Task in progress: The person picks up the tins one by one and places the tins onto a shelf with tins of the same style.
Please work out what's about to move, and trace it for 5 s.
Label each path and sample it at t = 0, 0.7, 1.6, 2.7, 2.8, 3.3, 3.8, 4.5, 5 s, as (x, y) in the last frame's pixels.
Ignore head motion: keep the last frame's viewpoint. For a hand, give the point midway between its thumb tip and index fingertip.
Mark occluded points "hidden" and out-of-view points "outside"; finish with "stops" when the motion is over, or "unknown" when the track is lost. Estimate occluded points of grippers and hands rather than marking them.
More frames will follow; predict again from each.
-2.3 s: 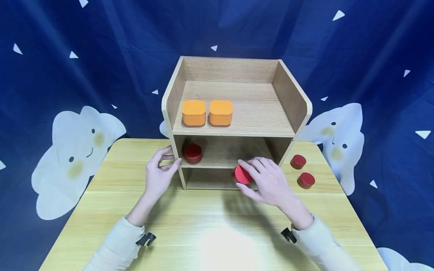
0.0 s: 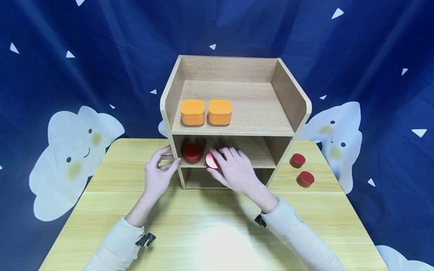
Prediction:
right hand: (208, 159) (206, 156) (206, 153) (214, 167) (216, 169) (229, 180) (243, 186) (272, 188) (287, 182)

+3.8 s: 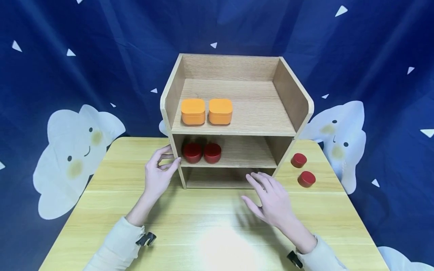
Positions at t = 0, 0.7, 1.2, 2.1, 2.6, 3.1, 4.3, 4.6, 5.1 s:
right hand: (243, 186) (273, 188) (288, 183) (302, 178) (309, 175) (308, 178) stops

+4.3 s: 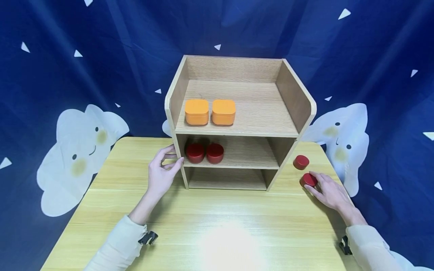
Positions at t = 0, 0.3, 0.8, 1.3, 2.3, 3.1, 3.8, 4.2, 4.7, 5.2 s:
round red tin: (309, 181) (309, 181) (309, 182) (310, 184) (306, 188) (287, 190) (273, 188) (265, 183) (259, 176) (249, 169)
right hand: (308, 181) (309, 181) (309, 182) (310, 185) (305, 189) (285, 190) (271, 188) (263, 183) (256, 175) (246, 168)

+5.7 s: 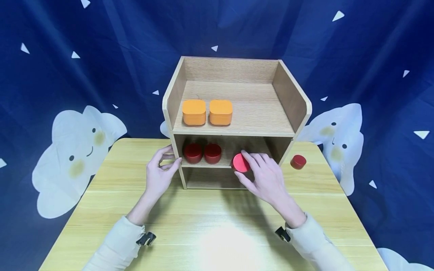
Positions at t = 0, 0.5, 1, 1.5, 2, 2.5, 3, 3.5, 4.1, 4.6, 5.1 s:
round red tin: (241, 163) (237, 159) (234, 157) (232, 155) stops
right hand: (238, 162) (233, 158) (231, 158) (229, 156) (228, 154) (233, 160) (246, 170) (260, 178) (279, 180) (293, 175) (298, 171)

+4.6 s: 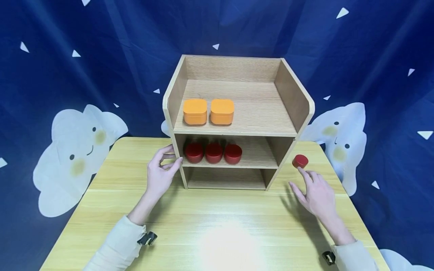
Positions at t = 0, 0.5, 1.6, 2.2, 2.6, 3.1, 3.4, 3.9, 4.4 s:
right hand: (295, 175) (300, 171) (303, 161) (304, 161) (302, 161) (302, 163) (304, 164) stops

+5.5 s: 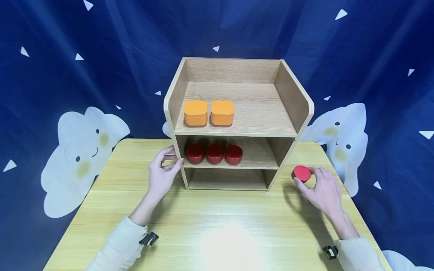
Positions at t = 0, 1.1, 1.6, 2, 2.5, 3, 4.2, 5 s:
round red tin: (301, 174) (292, 183) (284, 184) (277, 183) (269, 178) (260, 172) (252, 164) (251, 160)
right hand: (302, 176) (292, 186) (284, 188) (277, 187) (269, 181) (260, 173) (252, 166) (252, 160)

